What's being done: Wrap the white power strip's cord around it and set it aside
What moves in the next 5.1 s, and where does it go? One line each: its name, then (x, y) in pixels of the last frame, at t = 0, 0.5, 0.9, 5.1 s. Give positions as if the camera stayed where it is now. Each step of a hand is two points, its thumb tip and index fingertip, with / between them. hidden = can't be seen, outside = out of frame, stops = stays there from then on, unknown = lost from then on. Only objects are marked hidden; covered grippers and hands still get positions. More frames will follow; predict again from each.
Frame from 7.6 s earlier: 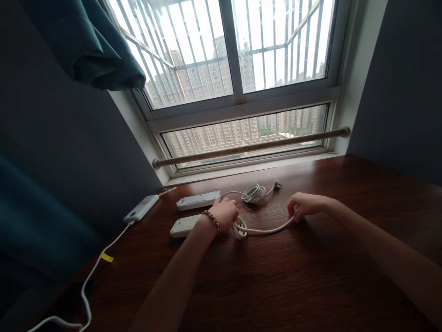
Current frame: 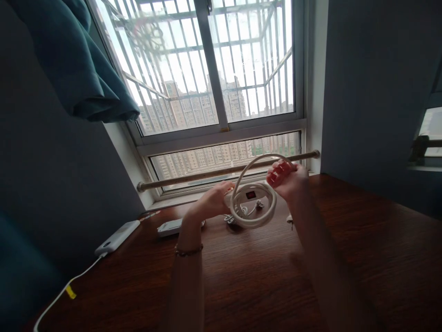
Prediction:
white power strip with red switch and cream cord: (243, 198) (187, 179) (203, 177) (147, 177)
left hand: (238, 212)/(239, 194) (203, 183)/(194, 178) (216, 182)/(210, 176) (155, 185)/(158, 185)
right hand: (289, 166)/(284, 164) (282, 159)/(282, 165) (250, 171)/(246, 177) unknown

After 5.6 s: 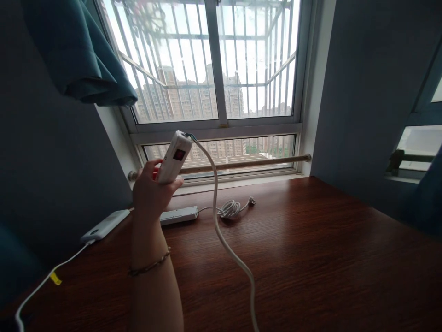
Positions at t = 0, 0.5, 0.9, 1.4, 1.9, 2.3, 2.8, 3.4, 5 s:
white power strip with red switch and cream cord: (171, 166) (185, 164) (186, 166) (203, 183) (222, 187) (195, 180) (244, 195) (244, 177) (236, 184)
left hand: (183, 179)/(165, 163) (195, 179)/(179, 160) (197, 182)/(186, 166) (206, 193)/(208, 188) (219, 167)/(227, 176) (195, 168)/(203, 171) (235, 211)/(244, 188) (242, 198)/(239, 182) (246, 186)/(234, 170)

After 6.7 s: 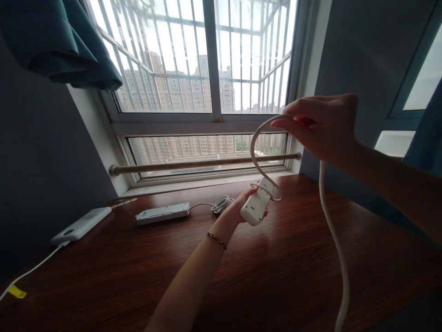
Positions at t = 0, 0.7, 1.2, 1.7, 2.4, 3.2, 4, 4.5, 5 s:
white power strip with red switch and cream cord: (259, 200) (263, 212) (297, 223) (235, 174) (225, 179) (236, 186) (237, 192) (236, 194) (228, 187)
left hand: (259, 189)/(267, 202) (262, 227)/(264, 220) (273, 240)/(284, 233) unknown
right hand: (275, 126)/(283, 126) (259, 103)/(269, 105) (244, 161)/(256, 160) (261, 198)/(271, 199) (234, 207)/(237, 205) (240, 190)/(251, 176) (248, 189)/(240, 181) (246, 189)/(237, 182) (244, 192)/(249, 179)

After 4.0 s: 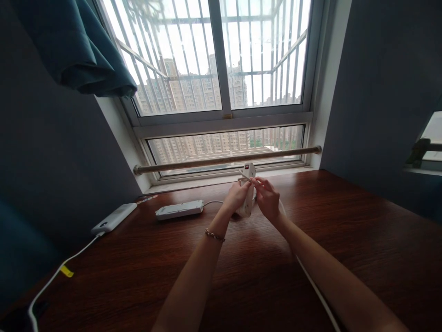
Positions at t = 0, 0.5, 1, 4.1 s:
white power strip with red switch and cream cord: (247, 190) (246, 193) (238, 185) (223, 179)
right hand: (259, 187)/(250, 179) (257, 187)/(247, 180) (256, 190)/(261, 176) (288, 185)/(287, 182)

